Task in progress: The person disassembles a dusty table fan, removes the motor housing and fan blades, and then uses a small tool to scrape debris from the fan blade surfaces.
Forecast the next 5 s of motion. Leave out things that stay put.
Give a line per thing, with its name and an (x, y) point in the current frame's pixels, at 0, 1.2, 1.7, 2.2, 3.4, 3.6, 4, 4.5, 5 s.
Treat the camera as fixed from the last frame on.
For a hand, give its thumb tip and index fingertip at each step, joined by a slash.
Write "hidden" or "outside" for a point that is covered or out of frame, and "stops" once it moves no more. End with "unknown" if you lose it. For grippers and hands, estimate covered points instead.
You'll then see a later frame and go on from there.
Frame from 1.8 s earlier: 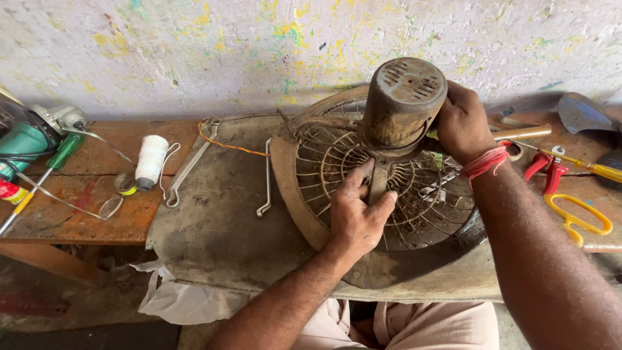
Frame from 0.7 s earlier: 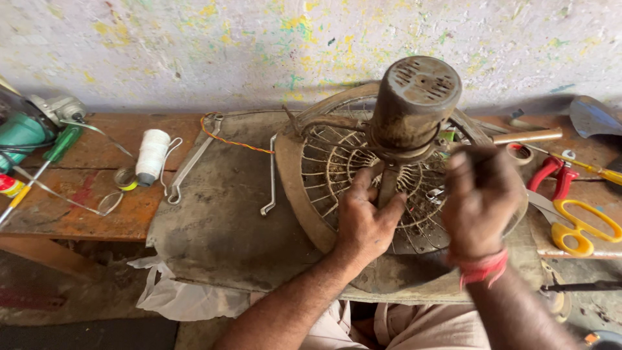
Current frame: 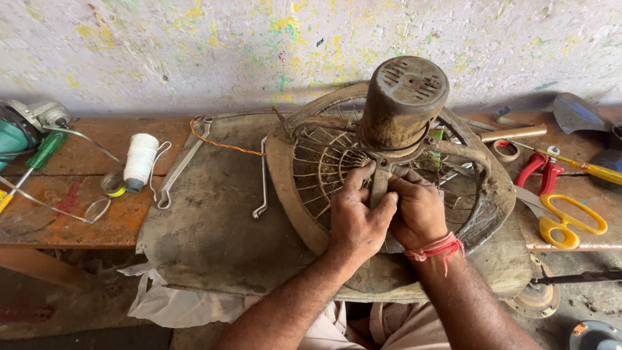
left hand: (390, 199)/(370, 167) (345, 180)/(341, 164) (345, 170)/(345, 167) (364, 162)/(369, 151) (388, 161)/(382, 157) (390, 158)/(387, 148) (391, 160)/(381, 158) stops
right hand: (390, 174)/(385, 171) (395, 169)/(413, 170) stops

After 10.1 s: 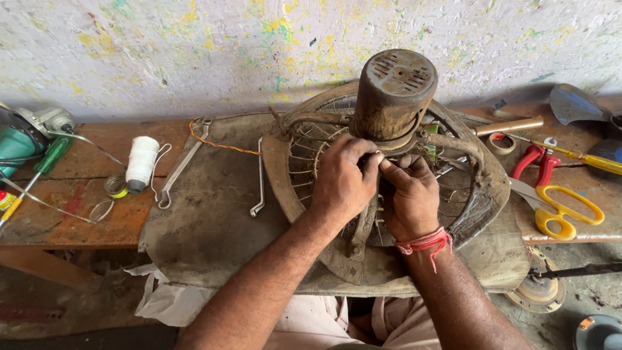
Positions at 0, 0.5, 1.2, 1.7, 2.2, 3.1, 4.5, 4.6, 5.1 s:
left hand: (377, 157)/(373, 152) (373, 151)/(370, 153) (381, 157)/(374, 150) (379, 162)/(372, 150) (379, 157)/(370, 151) (380, 156)/(368, 153) (369, 167)/(372, 164) (369, 167)/(373, 163) (364, 175)/(374, 162)
right hand: (387, 163)/(399, 162) (388, 164)/(400, 163) (389, 163)/(401, 163) (389, 164)/(401, 164) (389, 163)/(402, 162) (387, 163)/(401, 163) (385, 160)/(397, 159) (384, 162)/(393, 159) (368, 152)/(382, 149)

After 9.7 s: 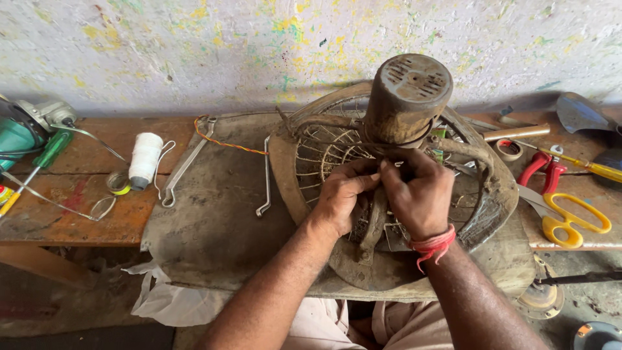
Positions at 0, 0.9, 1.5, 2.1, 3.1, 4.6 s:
offset ring spanner: (267, 177) (267, 177) (267, 177) (267, 177) (267, 177) (409, 164)
left hand: (373, 176)/(382, 166) (375, 175)/(384, 166) (373, 176)/(383, 167) (374, 176)/(383, 167) (345, 174)/(340, 163) (355, 205)/(349, 217)
right hand: (385, 161)/(389, 155) (382, 159)/(393, 155) (385, 160)/(390, 154) (383, 157)/(393, 155) (392, 158)/(402, 161) (387, 172)/(372, 173)

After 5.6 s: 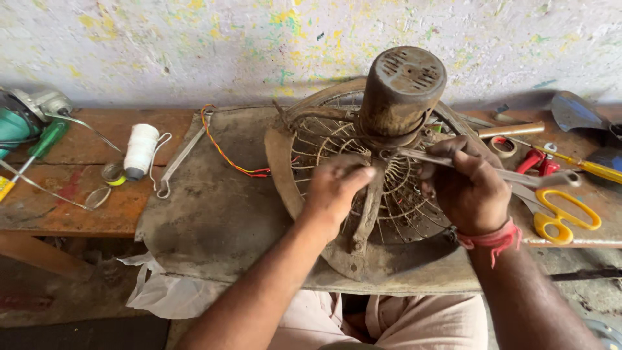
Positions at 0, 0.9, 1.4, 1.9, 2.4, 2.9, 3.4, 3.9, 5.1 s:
offset ring spanner: (478, 169) (459, 205) (392, 225) (469, 187) (467, 162) (379, 225) (415, 215) (473, 199) (463, 204)
left hand: (371, 170)/(367, 158) (379, 180)/(380, 165) (372, 181)/(381, 166) (376, 179)/(377, 164) (380, 153)/(385, 161) (373, 148)/(383, 158) (371, 150)/(383, 146) stops
right hand: (469, 160)/(441, 154) (437, 184)/(427, 179) (375, 200)/(381, 181) (452, 165)/(428, 167) (454, 149)/(441, 153) (362, 211)/(369, 193) (414, 203)/(398, 192) (460, 186)/(434, 175) (456, 181)/(434, 181)

